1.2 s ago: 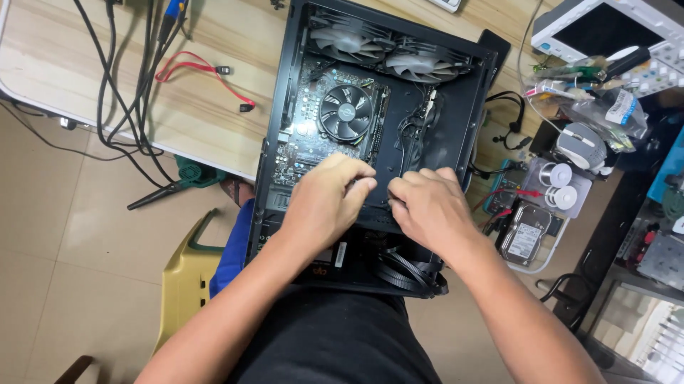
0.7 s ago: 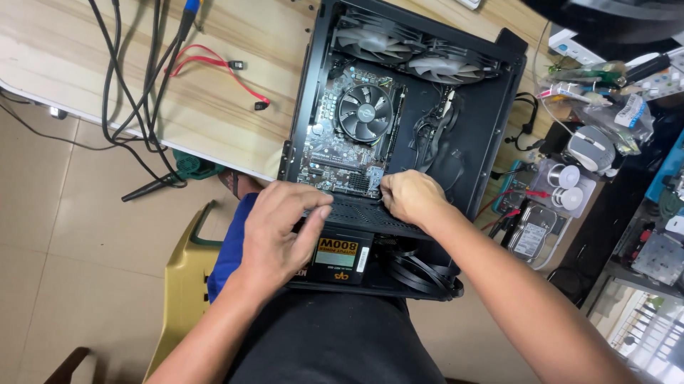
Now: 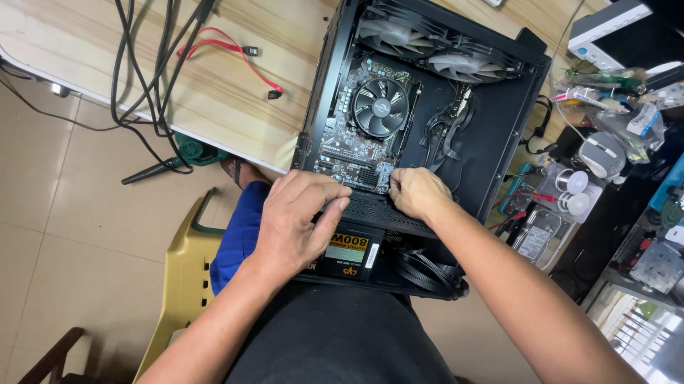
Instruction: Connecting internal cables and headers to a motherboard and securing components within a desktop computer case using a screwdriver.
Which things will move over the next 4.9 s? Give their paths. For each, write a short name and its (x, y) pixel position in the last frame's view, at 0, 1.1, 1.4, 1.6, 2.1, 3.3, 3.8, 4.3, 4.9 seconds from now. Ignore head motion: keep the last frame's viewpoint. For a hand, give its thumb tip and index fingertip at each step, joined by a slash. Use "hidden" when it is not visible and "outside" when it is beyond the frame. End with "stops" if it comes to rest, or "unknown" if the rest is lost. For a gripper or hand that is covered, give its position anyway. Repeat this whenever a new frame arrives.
black internal cable with connector: (391, 190) (390, 192) (388, 194) (387, 194) (387, 191) (409, 198) (428, 197) (434, 188) (441, 195)
left hand: (342, 196)/(351, 194) (341, 197)/(348, 195) (340, 197)/(345, 197) (341, 198)/(345, 197) (344, 198)/(351, 198) (365, 208)/(369, 202) (419, 206)/(412, 199) (422, 203)/(422, 196) (430, 214)/(425, 202)
right hand: (393, 190)/(397, 198) (395, 193)/(395, 201) (391, 193)/(393, 202) (390, 194)/(392, 202) (388, 193)/(392, 198) (454, 168)/(444, 154) (480, 210)/(505, 188) (482, 211)/(505, 191) (481, 210)/(500, 191)

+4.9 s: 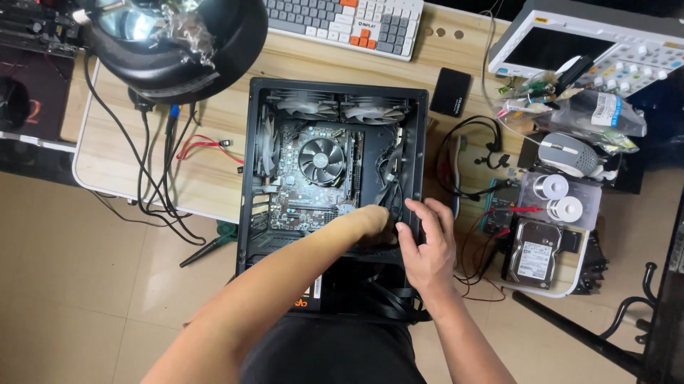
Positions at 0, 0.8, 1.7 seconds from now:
left hand: (384, 239)/(384, 230) (388, 210)/(382, 209) (385, 217)/(382, 219)

